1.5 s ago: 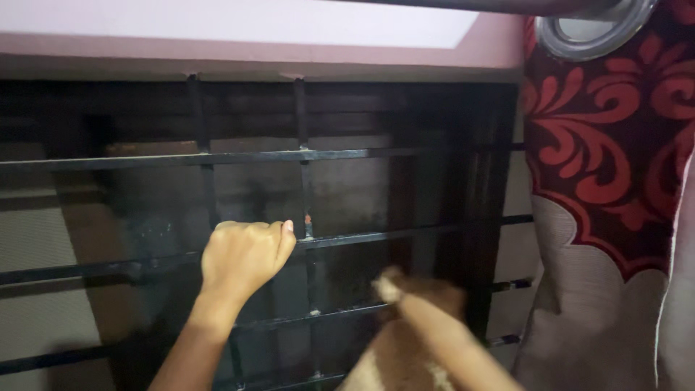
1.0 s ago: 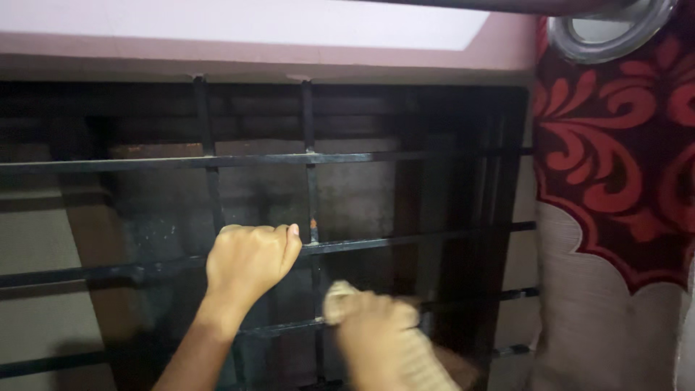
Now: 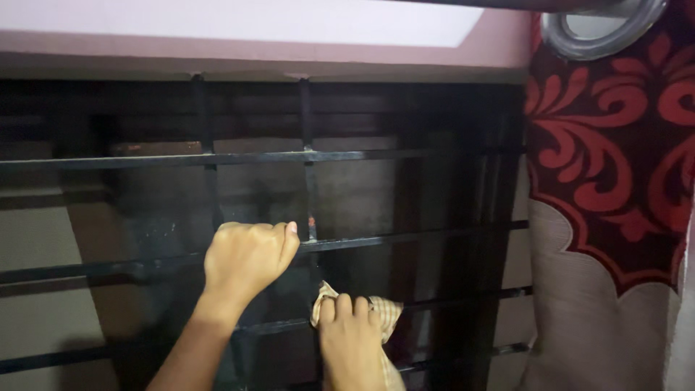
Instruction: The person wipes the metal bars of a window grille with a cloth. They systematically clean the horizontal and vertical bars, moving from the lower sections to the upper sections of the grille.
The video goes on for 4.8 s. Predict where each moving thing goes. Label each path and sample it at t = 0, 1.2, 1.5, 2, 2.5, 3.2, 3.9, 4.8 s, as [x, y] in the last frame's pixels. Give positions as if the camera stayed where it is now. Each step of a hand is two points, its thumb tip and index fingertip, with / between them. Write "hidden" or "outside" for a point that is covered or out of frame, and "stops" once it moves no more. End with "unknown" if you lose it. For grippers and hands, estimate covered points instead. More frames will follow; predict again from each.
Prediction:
beige and orange checked cloth: [375, 331] [328, 235] [322, 238] [318, 220] [254, 233] [267, 241] [282, 246] [296, 243]
left hand: [293, 225]/[276, 246] [109, 242]/[100, 258] [113, 243]/[103, 263] [121, 241]/[100, 275] [125, 241]/[115, 260] [108, 242]/[101, 267] stops
right hand: [334, 318]/[338, 309] [316, 156]/[315, 132] [325, 148]/[311, 130] [288, 149]/[283, 130] [222, 147]/[214, 136] [260, 164]/[262, 163] [271, 161]/[265, 147] [285, 161]/[278, 145]

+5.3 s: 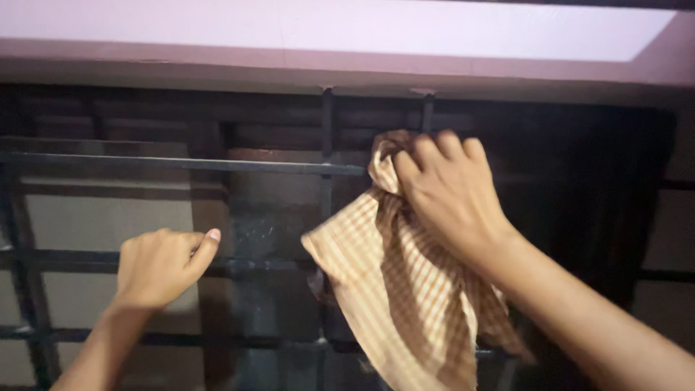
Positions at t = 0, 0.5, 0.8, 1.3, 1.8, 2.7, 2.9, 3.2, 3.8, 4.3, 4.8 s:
beige and orange checked cloth: [400, 266] [395, 275] [353, 321] [423, 311] [419, 312] [405, 325] [394, 306] [411, 302] [586, 361] [593, 373] [415, 386]
left hand: [215, 236]/[205, 251] [210, 236]/[203, 257] [214, 237]/[201, 257] [209, 237]/[199, 261] [212, 237]/[201, 257] [212, 238]/[198, 268] [211, 237]/[200, 268] [210, 235]/[198, 268] [209, 233]/[200, 271] [206, 232]/[196, 271] [205, 231]/[198, 265]
right hand: [403, 184]/[395, 162] [404, 220]/[405, 182] [359, 284]/[363, 247] [364, 276]/[360, 245] [355, 278]/[351, 252] [405, 231]/[420, 221] [407, 206]/[419, 203] [404, 208]/[418, 205] [527, 268]/[527, 248] [588, 273]/[591, 262] [357, 330]/[358, 311]

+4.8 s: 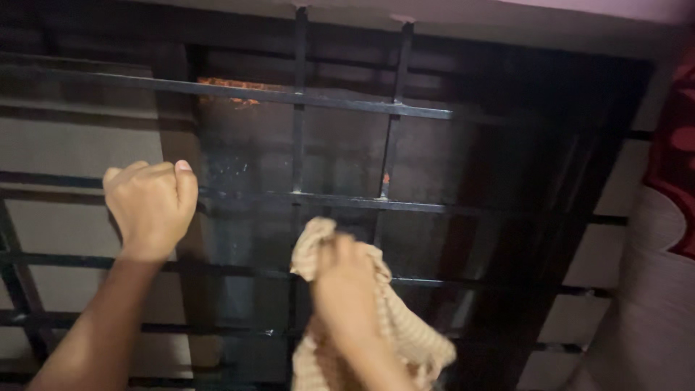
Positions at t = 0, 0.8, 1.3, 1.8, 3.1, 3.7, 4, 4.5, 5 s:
beige and orange checked cloth: [380, 315] [425, 334] [434, 315] [551, 371] [410, 344] [426, 320] [422, 342] [420, 314] [354, 362]
left hand: [181, 166]/[175, 200] [169, 168]/[165, 209] [162, 172]/[161, 211] [160, 175]/[164, 211] [167, 172]/[164, 214] [166, 175]/[169, 210] [171, 170]/[167, 212] [176, 168]/[172, 200] [223, 324]/[213, 308]
right hand: [331, 267]/[333, 250] [439, 302]/[439, 288] [404, 302]/[412, 277] [567, 276]/[553, 288] [435, 301]/[438, 281] [409, 295]/[415, 277] [446, 293]/[444, 278] [418, 310]/[428, 286] [310, 344]/[311, 316]

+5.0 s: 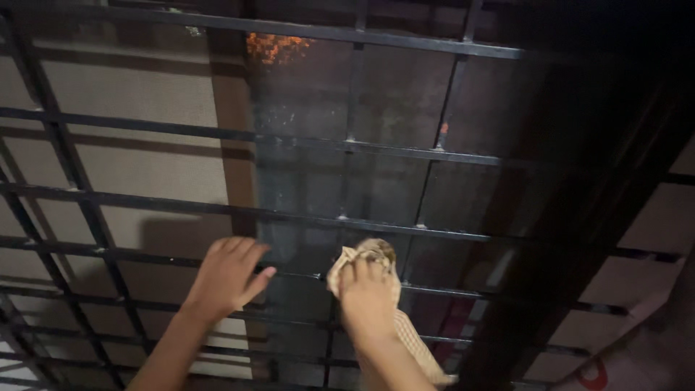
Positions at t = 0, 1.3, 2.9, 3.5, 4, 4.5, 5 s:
beige and orange checked cloth: [389, 310] [386, 350] [388, 364] [419, 309] [420, 332] [258, 165] [272, 200]
left hand: [269, 266]/[260, 252] [212, 246]/[198, 262] unknown
right hand: [348, 290]/[350, 265] [363, 288]/[364, 281] [344, 288]/[370, 276] [333, 234]/[360, 213] [425, 282]/[411, 255] [207, 25]/outside [207, 74]/[236, 27]

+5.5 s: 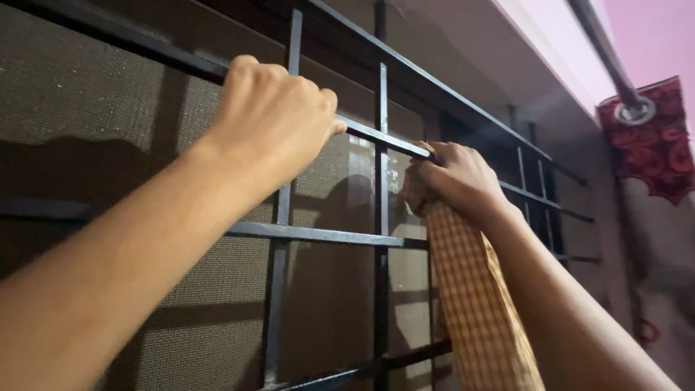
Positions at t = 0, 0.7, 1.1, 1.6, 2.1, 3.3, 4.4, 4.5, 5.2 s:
beige and orange checked cloth: [469, 272] [472, 192] [499, 201] [437, 194] [458, 197] [369, 176] [398, 248] [431, 255] [413, 245]
left hand: [335, 133]/[301, 120] [337, 125]/[264, 133] [355, 121]/[279, 130] [312, 132]/[246, 143] [309, 131]/[258, 109] [318, 135]/[261, 112] [322, 126]/[269, 107] [323, 126]/[268, 113] [326, 125]/[274, 106]
right hand: [424, 168]/[424, 156] [439, 114]/[440, 94] [484, 139]/[493, 110] [457, 108]/[455, 83] [436, 122]/[444, 109] [388, 85]/[383, 50] [393, 165]/[403, 146] [431, 176]/[440, 169] [396, 166]/[394, 143]

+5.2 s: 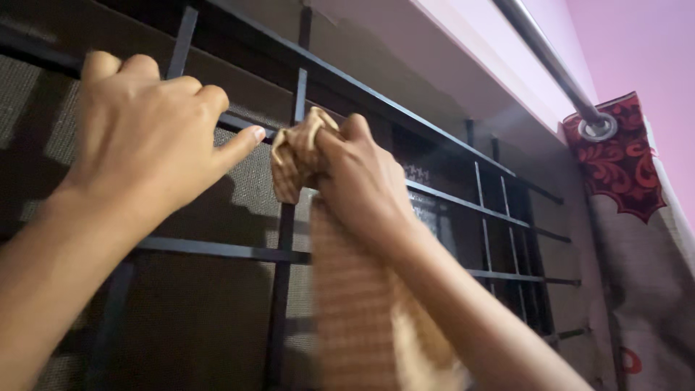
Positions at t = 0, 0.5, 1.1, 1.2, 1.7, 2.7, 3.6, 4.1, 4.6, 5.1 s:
beige and orange checked cloth: [353, 266] [496, 286] [338, 263] [355, 267] [495, 283] [498, 287] [445, 280] [483, 286] [274, 229] [344, 251]
left hand: [251, 136]/[195, 117] [242, 139]/[177, 121] [257, 139]/[197, 121] [249, 138]/[192, 118] [250, 132]/[184, 111] [249, 135]/[188, 120] [240, 138]/[179, 123] [261, 124]/[211, 101] [171, 97]/[115, 65] [169, 90]/[116, 88]
right hand: [334, 181]/[332, 157] [483, 215]/[483, 212] [316, 173]/[327, 161] [345, 179]/[358, 169] [477, 214]/[481, 212] [479, 225]/[486, 219] [426, 200]/[423, 186] [455, 222]/[469, 203] [294, 82]/[316, 81] [303, 138]/[331, 149]

